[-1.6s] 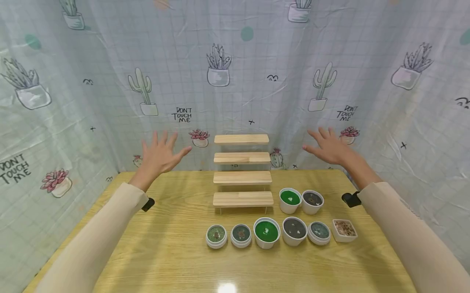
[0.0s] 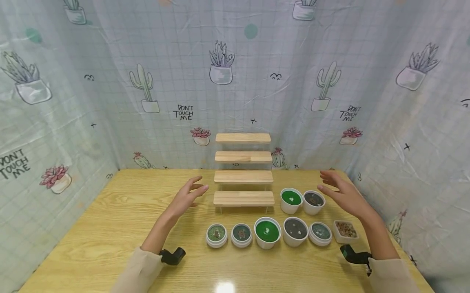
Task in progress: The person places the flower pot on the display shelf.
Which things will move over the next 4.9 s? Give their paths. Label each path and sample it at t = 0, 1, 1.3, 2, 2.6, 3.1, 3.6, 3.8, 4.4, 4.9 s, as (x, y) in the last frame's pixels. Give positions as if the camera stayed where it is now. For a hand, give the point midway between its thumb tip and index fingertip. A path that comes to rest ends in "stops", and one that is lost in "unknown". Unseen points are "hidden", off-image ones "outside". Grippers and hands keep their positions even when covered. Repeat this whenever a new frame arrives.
round white pot with dark gray filling: (314, 202) (314, 202) (314, 202) (313, 202) (313, 202) (315, 196) (312, 193) (312, 190) (312, 188) (304, 180)
left hand: (203, 181) (217, 197) stops
right hand: (318, 179) (311, 192) (310, 194) (308, 199) (310, 199) (311, 191) (308, 189) (308, 187) (308, 185) (300, 178)

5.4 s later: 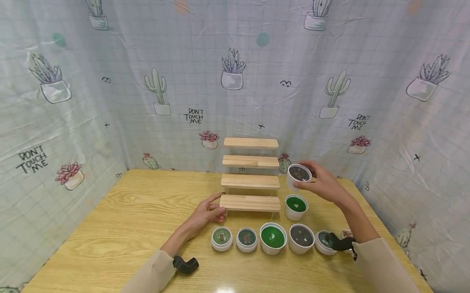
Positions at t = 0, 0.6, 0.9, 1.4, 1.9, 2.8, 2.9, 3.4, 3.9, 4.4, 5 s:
round white pot with dark gray filling: (298, 177) (285, 164) (276, 160) (266, 151) (253, 141) (246, 133) (245, 133) (241, 133) stops
right hand: (295, 174) (281, 162) (272, 157) (261, 147) (249, 138) (243, 130) (242, 130) (240, 130) stops

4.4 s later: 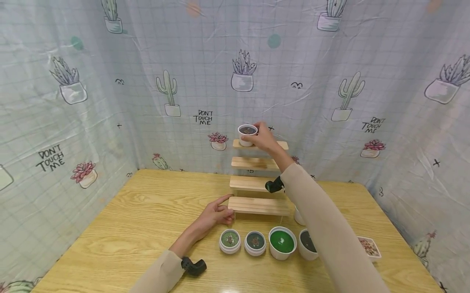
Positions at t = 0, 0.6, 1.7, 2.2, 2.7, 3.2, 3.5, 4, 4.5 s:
right hand: (246, 132) (246, 132) (266, 134) (280, 147) (298, 166) (304, 181) (305, 186) (307, 191) (306, 194)

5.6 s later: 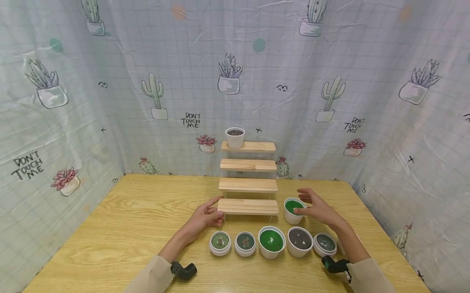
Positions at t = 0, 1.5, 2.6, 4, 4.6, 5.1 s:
round white pot with bright green filling: (295, 211) (295, 211) (294, 205) (292, 196) (285, 186) (280, 176)
right hand: (294, 201) (292, 209) (290, 201) (289, 192) (281, 182) (277, 172)

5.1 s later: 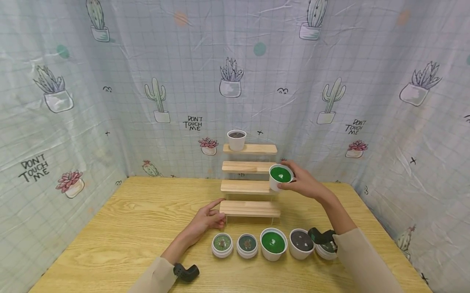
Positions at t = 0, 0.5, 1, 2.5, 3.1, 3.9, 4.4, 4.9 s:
round white pot with bright green filling: (281, 177) (277, 171) (274, 161) (266, 140) stops
right hand: (278, 174) (274, 167) (271, 157) (266, 134) (265, 135) (268, 136) (280, 139) (295, 156)

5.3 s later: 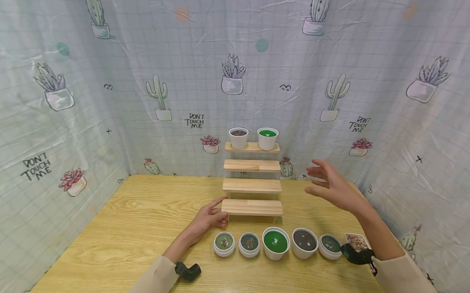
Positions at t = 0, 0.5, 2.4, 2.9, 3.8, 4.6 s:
square white pot with pebbles: (356, 243) (356, 243) (356, 243) (355, 243) (354, 237) (351, 230)
right hand: (308, 174) (324, 196) (354, 240) (355, 244) (353, 235) (351, 227)

